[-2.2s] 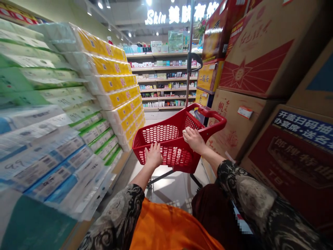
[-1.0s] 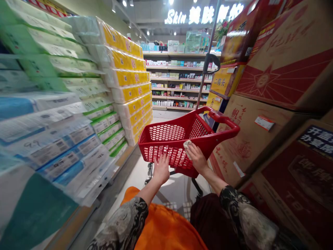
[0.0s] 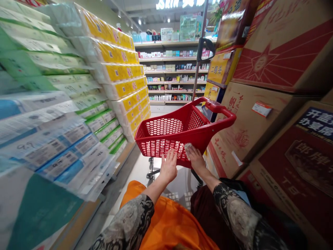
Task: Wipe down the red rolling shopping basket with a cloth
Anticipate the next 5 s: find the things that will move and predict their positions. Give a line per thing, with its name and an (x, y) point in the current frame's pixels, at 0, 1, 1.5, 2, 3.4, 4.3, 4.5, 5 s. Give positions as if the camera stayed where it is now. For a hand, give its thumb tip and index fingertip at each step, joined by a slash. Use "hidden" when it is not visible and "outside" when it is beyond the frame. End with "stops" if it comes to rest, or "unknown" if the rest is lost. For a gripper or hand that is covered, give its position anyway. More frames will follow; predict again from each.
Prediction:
small white cloth: (188, 148) (144, 145) (146, 146) (160, 143) (206, 129) (180, 153) (171, 132) (154, 142)
left hand: (174, 167)/(177, 152) (144, 166)/(143, 152) (143, 170)/(143, 155) (154, 169)/(154, 154) (178, 164)/(179, 148) (168, 164)/(170, 149) (164, 160)/(164, 145) (151, 163)/(150, 148)
right hand: (190, 155)/(185, 150) (149, 153)/(143, 148) (149, 153)/(143, 148) (164, 151)/(158, 146) (204, 142)/(202, 134) (180, 157)/(176, 152) (174, 145)/(169, 139) (158, 151)/(152, 146)

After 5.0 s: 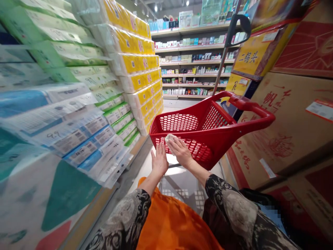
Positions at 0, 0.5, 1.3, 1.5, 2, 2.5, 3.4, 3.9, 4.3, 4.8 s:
red rolling shopping basket: (199, 132) (201, 131) (194, 135) (194, 135) (196, 138) (197, 135) (189, 132) (190, 131) (188, 130) (188, 129)
small white cloth: (169, 140) (159, 143) (199, 127) (242, 118) (199, 131) (200, 135) (192, 145) (192, 149) (193, 148) (174, 145)
left hand: (165, 161)/(164, 145) (156, 162)/(155, 148) (164, 144)/(164, 132) (162, 146)/(162, 134) (163, 152)/(164, 139) (172, 163)/(172, 148) (170, 157)/(171, 143) (170, 159)/(169, 145) (171, 158)/(168, 142) (167, 158)/(167, 142)
right hand: (174, 150)/(167, 144) (164, 153)/(157, 148) (199, 133)/(195, 128) (243, 125)/(238, 119) (201, 139)/(194, 134) (201, 139)/(196, 134) (191, 148)/(186, 147) (194, 154)/(189, 147) (194, 153)/(190, 146) (176, 150)/(172, 143)

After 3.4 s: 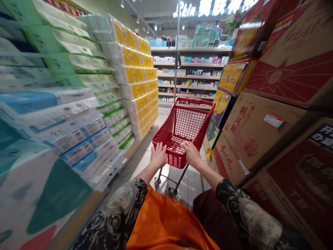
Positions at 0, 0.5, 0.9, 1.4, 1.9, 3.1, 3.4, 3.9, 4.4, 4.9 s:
red rolling shopping basket: (181, 135) (182, 134) (180, 133) (180, 132) (181, 132) (178, 131) (177, 131) (175, 130) stops
small white cloth: (183, 146) (183, 149) (184, 149) (168, 146) (183, 146) (169, 148) (177, 158) (184, 158) (177, 158) (169, 163)
left hand: (164, 157)/(165, 145) (164, 158)/(163, 146) (165, 157)/(163, 143) (161, 157)/(161, 143) (165, 153)/(164, 140) (163, 163)/(163, 156) (164, 168)/(164, 158) (170, 171)/(171, 158) (167, 169)/(169, 156) (160, 171)/(160, 156)
right hand: (182, 149)/(178, 147) (184, 153)/(181, 148) (185, 153)/(181, 147) (169, 150)/(166, 144) (186, 150)/(182, 144) (171, 154)/(165, 150) (176, 163)/(171, 161) (185, 163)/(180, 159) (179, 164)/(174, 158) (168, 168)/(164, 165)

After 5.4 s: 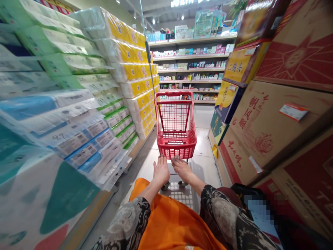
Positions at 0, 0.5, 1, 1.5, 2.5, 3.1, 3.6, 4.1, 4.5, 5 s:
red rolling shopping basket: (176, 128) (176, 128) (176, 127) (178, 126) (185, 130) (184, 131) stops
small white cloth: (175, 160) (184, 155) (173, 144) (179, 144) (191, 152) (189, 151) (187, 151) (200, 152) (191, 153) (189, 149)
left hand: (166, 170)/(166, 156) (171, 170)/(171, 154) (166, 155)/(166, 143) (172, 158)/(171, 144) (193, 163)/(187, 137) unknown
right hand: (174, 167)/(169, 163) (187, 162)/(181, 158) (177, 148)/(173, 144) (180, 149)/(178, 144) (190, 152)/(188, 149) unknown

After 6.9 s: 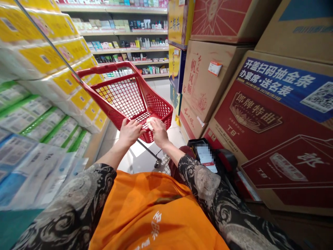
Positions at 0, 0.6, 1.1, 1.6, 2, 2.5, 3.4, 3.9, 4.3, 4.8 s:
red rolling shopping basket: (130, 104) (126, 108) (127, 112) (134, 116) (133, 117) (130, 119) (129, 119) (125, 124) (130, 125) (133, 118)
small white cloth: (150, 124) (150, 123) (161, 120) (165, 119) (167, 113) (156, 113) (137, 115) (2, 55) (8, 80) (52, 105)
left hand: (146, 129)/(144, 129) (142, 129)/(138, 118) (133, 129)/(135, 117) (125, 127)/(126, 114) (123, 128)/(121, 113) (107, 129)/(107, 113) (106, 129)/(101, 111) (59, 97)/(59, 85) (67, 135)/(43, 121) (84, 141)/(65, 127)
right hand: (154, 127)/(150, 121) (154, 126)/(150, 120) (164, 125)/(159, 117) (171, 124)/(164, 117) (171, 118)/(166, 111) (161, 118)/(154, 112) (145, 119)/(137, 113) (36, 70)/outside (29, 91)/(5, 87) (65, 112)/(46, 109)

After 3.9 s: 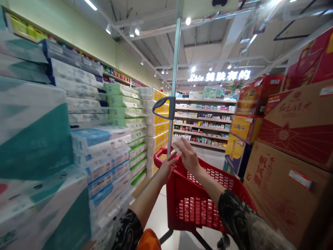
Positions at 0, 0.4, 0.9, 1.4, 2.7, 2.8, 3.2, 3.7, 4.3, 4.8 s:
red rolling shopping basket: (203, 194) (197, 193) (200, 187) (205, 189) (201, 186) stops
small white cloth: (177, 144) (165, 147) (165, 158) (166, 175) (187, 203) (188, 198) (201, 209) (216, 214) (242, 236) (221, 221)
left hand: (177, 160)/(177, 153) (158, 177)/(153, 164) (160, 187)/(157, 171) (160, 195)/(157, 178) (176, 216)/(177, 196) (178, 216)/(179, 196) (191, 226)/(192, 202) (206, 230)/(207, 206) (215, 238)/(217, 215) (208, 233)/(210, 209)
right hand: (181, 150)/(175, 143) (168, 153)/(162, 149) (167, 165)/(162, 159) (170, 185)/(163, 178) (190, 213)/(184, 203) (194, 212)/(187, 201) (205, 223)/(199, 211) (222, 228)/(214, 216) (250, 249)/(239, 234) (227, 233)/(217, 221)

